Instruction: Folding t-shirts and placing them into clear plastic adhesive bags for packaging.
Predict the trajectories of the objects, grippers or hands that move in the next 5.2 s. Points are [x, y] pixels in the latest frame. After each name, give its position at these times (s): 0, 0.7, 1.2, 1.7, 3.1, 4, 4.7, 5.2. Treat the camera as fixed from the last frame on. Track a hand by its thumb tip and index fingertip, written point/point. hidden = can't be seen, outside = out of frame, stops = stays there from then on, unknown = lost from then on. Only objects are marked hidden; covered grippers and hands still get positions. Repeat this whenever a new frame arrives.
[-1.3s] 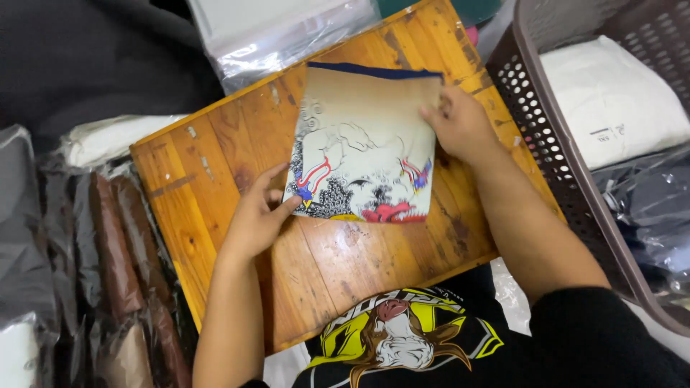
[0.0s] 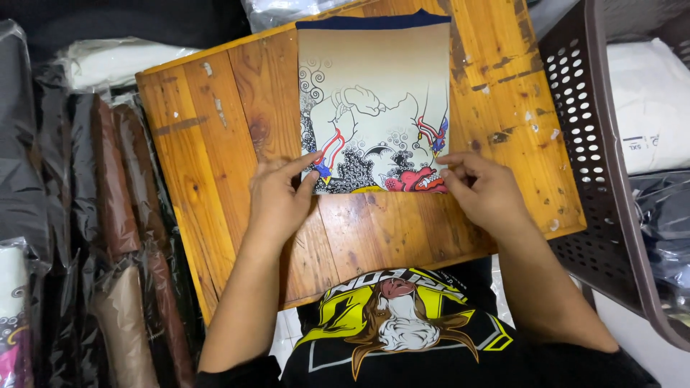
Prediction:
navy t-shirt with colorful print: [374, 106] [373, 105] [374, 104] [374, 107] [357, 114] [363, 151] stops
left hand: [315, 176]/[320, 154] [381, 157]/[367, 103] [381, 153]/[362, 101] [328, 140]/[324, 107] [313, 138]/[309, 117] [318, 107]/[306, 82] [287, 123]/[269, 104] [312, 219]/[275, 187]
right hand: [447, 175]/[439, 165] [369, 148]/[391, 104] [369, 146]/[391, 102] [417, 218]/[413, 136] [404, 149]/[402, 132] [413, 129]/[433, 115] [379, 175]/[385, 121] [414, 87]/[419, 44]

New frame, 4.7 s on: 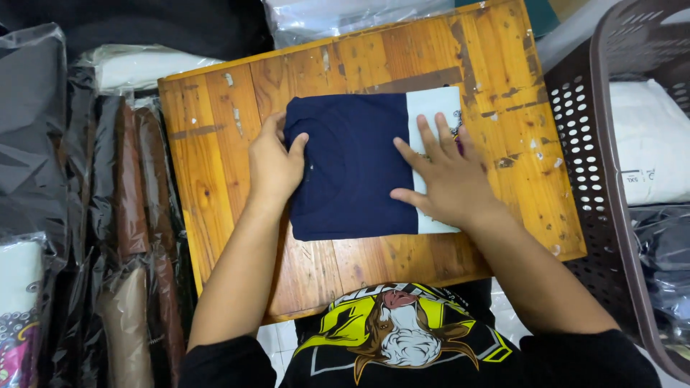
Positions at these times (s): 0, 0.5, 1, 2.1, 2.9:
navy t-shirt with colorful print: [375, 164] [377, 165] [378, 147] [369, 158] [363, 159]
left hand: [303, 135]/[286, 116] [323, 231]/[288, 196] [279, 149]/[252, 127] [330, 230]/[319, 210] [340, 221]/[321, 177]
right hand: [390, 192]/[398, 140] [428, 110]/[434, 70] [456, 156]/[471, 145] [440, 220]/[446, 180] [427, 191]/[430, 160]

